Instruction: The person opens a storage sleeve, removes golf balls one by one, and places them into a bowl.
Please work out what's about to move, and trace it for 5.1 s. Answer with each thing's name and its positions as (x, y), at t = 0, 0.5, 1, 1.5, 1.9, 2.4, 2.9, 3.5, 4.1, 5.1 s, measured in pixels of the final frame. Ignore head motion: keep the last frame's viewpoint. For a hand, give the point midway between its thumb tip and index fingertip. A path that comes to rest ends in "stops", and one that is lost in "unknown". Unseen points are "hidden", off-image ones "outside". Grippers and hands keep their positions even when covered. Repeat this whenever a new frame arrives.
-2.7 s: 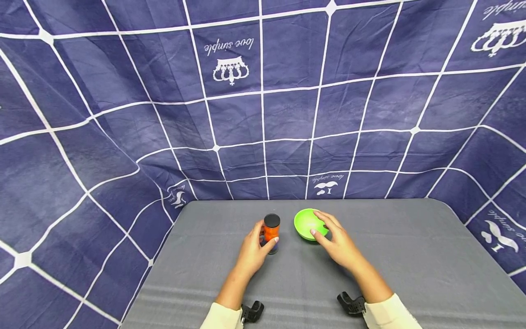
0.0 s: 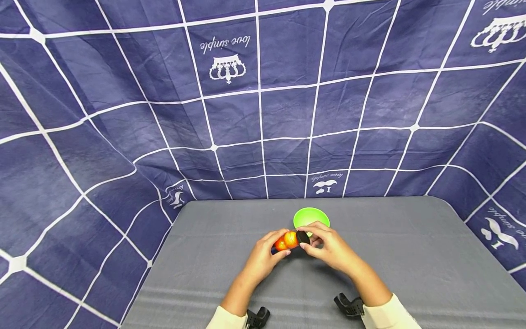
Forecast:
clear plastic storage sleeve: (286, 241) (282, 241) (278, 238) (278, 238) (277, 238) (277, 238) (277, 238) (276, 238) (277, 236) (279, 233)
black round cap: (302, 238) (306, 235) (317, 228) (331, 223) (338, 225) (343, 235) (341, 239) stops
orange golf ball: (291, 239) (289, 237) (283, 232) (283, 232) (282, 232) (282, 231) (282, 232) (281, 231) (281, 230) (286, 228)
orange golf ball: (281, 244) (279, 242) (277, 240) (276, 240) (276, 240) (275, 239) (275, 240) (275, 240) (275, 238) (276, 234)
blue golf ball: (275, 249) (272, 247) (269, 245) (269, 246) (268, 245) (268, 245) (268, 245) (267, 245) (268, 244) (267, 240)
left hand: (287, 245) (284, 243) (279, 241) (277, 242) (276, 243) (275, 242) (276, 242) (276, 242) (276, 240) (278, 236)
right hand: (297, 241) (302, 237) (314, 231) (327, 225) (334, 227) (340, 238) (339, 244) (338, 232) (331, 222) (311, 232)

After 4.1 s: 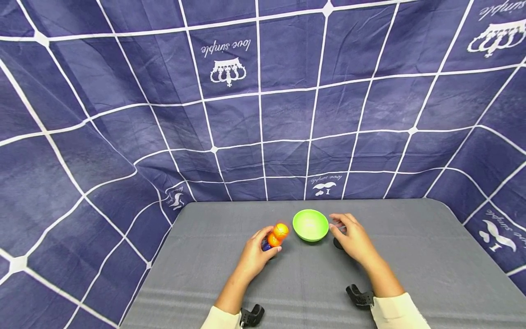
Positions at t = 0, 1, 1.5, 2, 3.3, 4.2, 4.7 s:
orange golf ball: (280, 231) (285, 230) (290, 232) (293, 236) (291, 236) (298, 239) (298, 238)
orange golf ball: (275, 239) (275, 235) (277, 235) (280, 236) (277, 233) (284, 235) (284, 236)
blue golf ball: (267, 245) (267, 241) (268, 237) (268, 233) stops
right hand: (330, 224) (310, 233) (302, 237) (300, 240) stops

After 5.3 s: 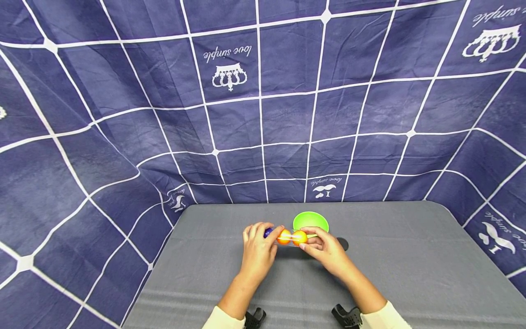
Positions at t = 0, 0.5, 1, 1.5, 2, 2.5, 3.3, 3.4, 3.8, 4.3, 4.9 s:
orange golf ball: (299, 239) (300, 237) (305, 229) (306, 226) (305, 228) (304, 231) stops
blue golf ball: (269, 234) (264, 235) (263, 237) (266, 244) (267, 245) (267, 245) (267, 244) (267, 244) (267, 243) (267, 242) (263, 233)
right hand: (299, 242) (299, 240) (303, 233) (304, 230) (302, 230) (302, 234) (303, 233) (303, 233) (302, 227) stops

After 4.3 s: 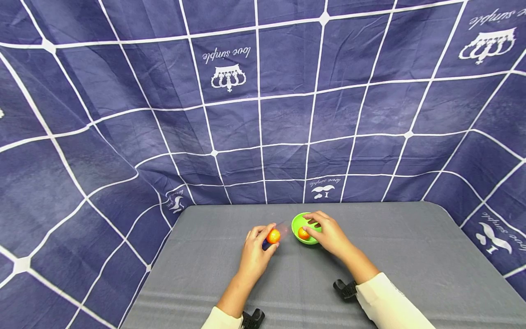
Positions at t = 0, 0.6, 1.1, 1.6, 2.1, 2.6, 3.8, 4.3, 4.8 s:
orange golf ball: (273, 236) (273, 235) (275, 235) (277, 234) (275, 232) (275, 232) (295, 237) stops
blue golf ball: (265, 243) (262, 234) (263, 233) (265, 232) (265, 231) (266, 230) (281, 235) (280, 235) (265, 233)
right hand: (302, 225) (301, 229) (298, 235) (297, 237) stops

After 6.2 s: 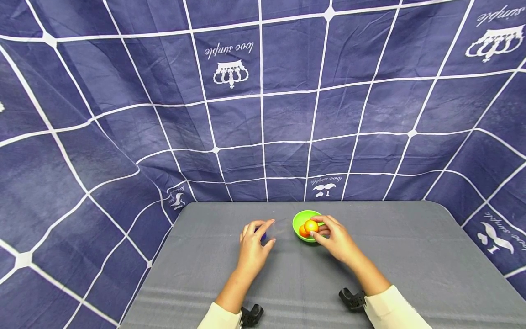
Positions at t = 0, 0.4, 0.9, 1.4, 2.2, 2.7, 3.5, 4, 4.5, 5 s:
right hand: (310, 230) (311, 233) (309, 235) (309, 236) (308, 236) (307, 236) (305, 232) (300, 234) stops

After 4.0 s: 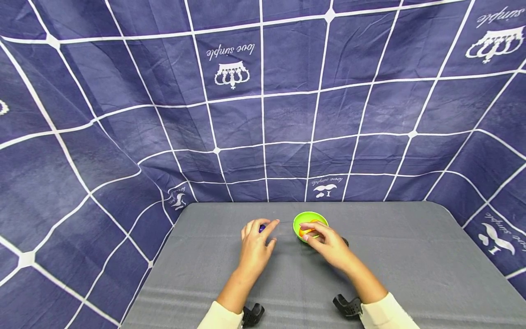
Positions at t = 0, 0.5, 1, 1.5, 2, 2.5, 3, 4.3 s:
blue golf ball: (262, 228) (264, 228) (266, 228) (274, 230) (298, 236) (299, 235) (300, 233) (314, 225)
right hand: (300, 235) (298, 236) (297, 237) (298, 238) (297, 238) (298, 237) (300, 235) (312, 228)

